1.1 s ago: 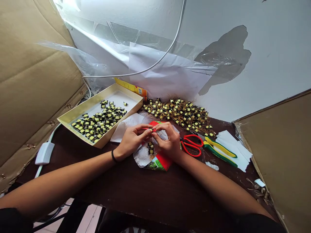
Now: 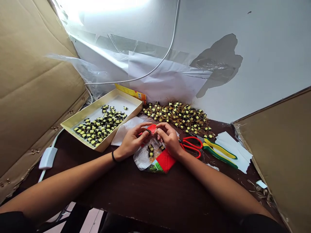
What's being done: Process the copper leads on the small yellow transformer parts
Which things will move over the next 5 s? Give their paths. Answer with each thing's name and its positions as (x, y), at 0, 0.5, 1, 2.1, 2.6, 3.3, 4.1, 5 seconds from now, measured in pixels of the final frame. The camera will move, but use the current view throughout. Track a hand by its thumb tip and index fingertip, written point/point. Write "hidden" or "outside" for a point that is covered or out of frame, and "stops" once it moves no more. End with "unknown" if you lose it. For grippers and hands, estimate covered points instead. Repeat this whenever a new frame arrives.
right hand: (156, 129)/(156, 129) (154, 131)/(156, 132) (153, 133)/(154, 136) (156, 131)/(156, 135) (152, 138)/(154, 134) (152, 138)/(153, 135) (157, 133)/(155, 131) (154, 133)/(155, 137)

